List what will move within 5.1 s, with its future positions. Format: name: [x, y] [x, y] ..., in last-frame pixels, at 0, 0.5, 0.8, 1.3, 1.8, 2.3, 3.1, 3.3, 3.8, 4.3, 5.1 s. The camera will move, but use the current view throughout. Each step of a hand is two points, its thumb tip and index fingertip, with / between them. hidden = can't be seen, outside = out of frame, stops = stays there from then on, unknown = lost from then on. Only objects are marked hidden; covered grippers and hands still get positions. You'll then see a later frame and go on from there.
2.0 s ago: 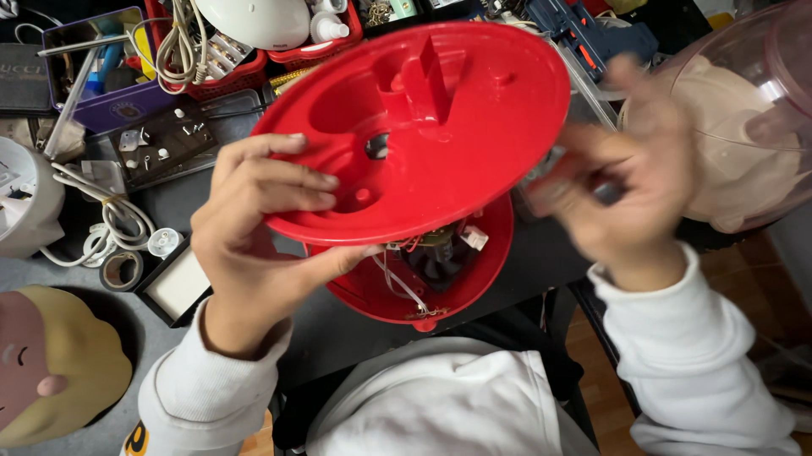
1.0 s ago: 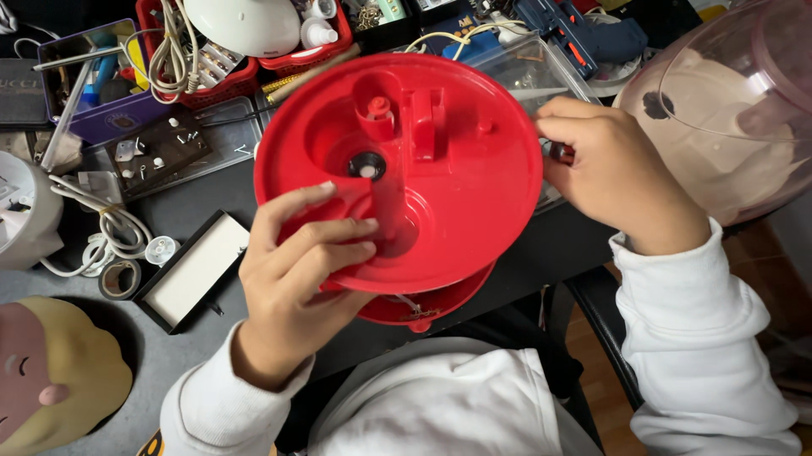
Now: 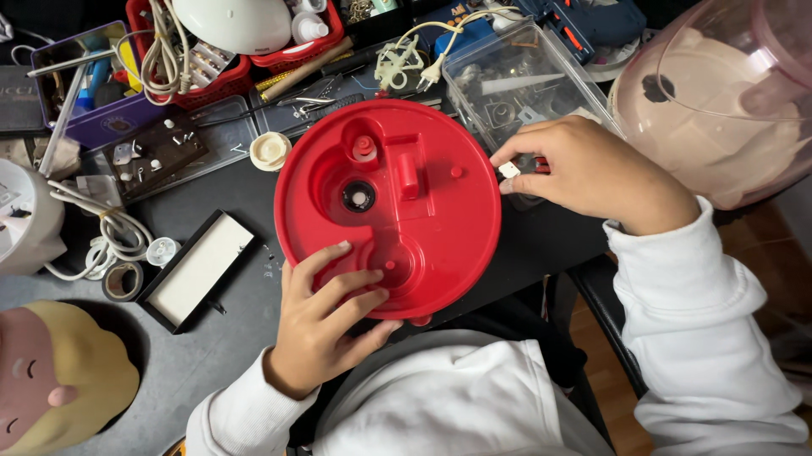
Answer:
round red molded plastic cover: [387, 210] [387, 209] [389, 208] [365, 200] [361, 200] [374, 200] [363, 214] [365, 215] [354, 206] [337, 195] [357, 201]
red bowl-shaped base with wiring: [420, 320] [420, 320] [420, 320] [374, 306] [361, 311] [374, 312] hidden hidden hidden hidden [355, 308]
screwdriver with black and red handle: [539, 165] [539, 167] [540, 171] [519, 219] [508, 225] [496, 231] [514, 251] [518, 190] [475, 171] [460, 179] [438, 248]
small white wired switch: [509, 170] [507, 171] [506, 173] [487, 216] [468, 256] [468, 270] [449, 294] stops
left hand: [400, 322]/[380, 299] [408, 327]/[379, 294] [406, 321]/[374, 299] [329, 297]/[332, 273] [303, 298]/[315, 265] [366, 317]/[345, 273] [366, 331]/[336, 273] [360, 333]/[335, 270] [311, 320]/[294, 243] [273, 287]/[259, 207] [269, 242]/[271, 175]
right hand: [504, 189]/[491, 171] [505, 190]/[494, 173] [505, 194]/[492, 161] [476, 241]/[461, 201] [478, 231]/[459, 239] [486, 221]/[459, 247] [484, 239]/[465, 246] [475, 182]/[461, 148] [443, 174]/[432, 140] [439, 185]/[423, 124] [428, 197]/[419, 179]

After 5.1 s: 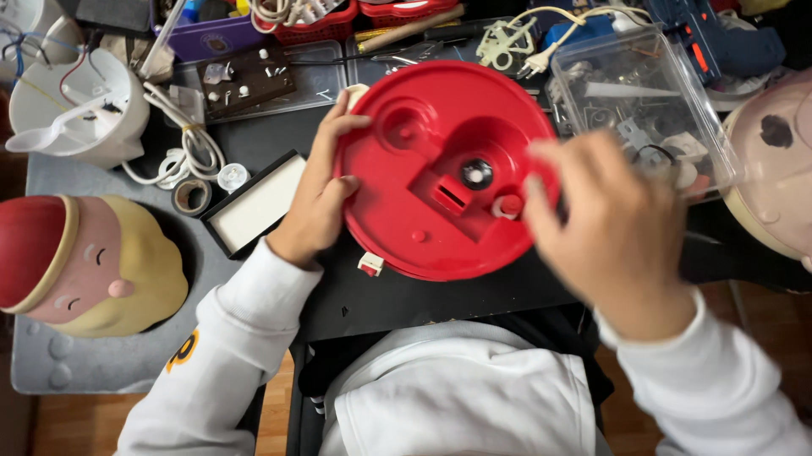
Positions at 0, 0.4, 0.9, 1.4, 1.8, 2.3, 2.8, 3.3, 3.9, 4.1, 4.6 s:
screwdriver with black and red handle: [526, 236] [506, 274] [530, 263] [562, 255] [603, 239] [583, 249] [597, 271] [580, 292] [574, 284] [580, 278] [582, 253]
small white wired switch: [370, 263] [390, 266] [419, 270] [459, 274] [496, 268] [488, 286] [477, 293] [475, 276] stops
left hand: [352, 189]/[371, 123] [351, 172]/[371, 132] [382, 253]/[370, 207] [404, 248]/[383, 221] [421, 241]/[390, 215] [427, 265]/[391, 246] [425, 272]/[395, 238] [413, 266]/[389, 221] [410, 265]/[387, 222] [406, 266]/[384, 223] [402, 261]/[387, 221]
right hand: [531, 181]/[528, 161] [374, 283]/[376, 256] [410, 284]/[411, 273] [447, 291]/[449, 278] [493, 267]/[503, 259] [490, 295]/[494, 282] [484, 296]/[486, 290] [535, 259]/[530, 248] [539, 252]/[536, 254] [542, 248]/[548, 246] [544, 232]/[532, 223]

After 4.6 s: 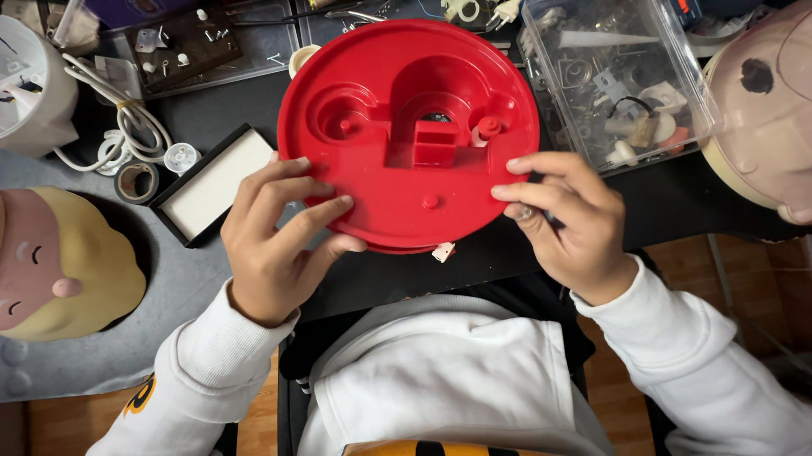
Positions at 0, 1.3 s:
screwdriver with black and red handle: [554, 220] [589, 178]
left hand: [363, 242]/[345, 199] [318, 211]/[309, 180]
right hand: [514, 201]/[502, 192] [507, 216]/[527, 161]

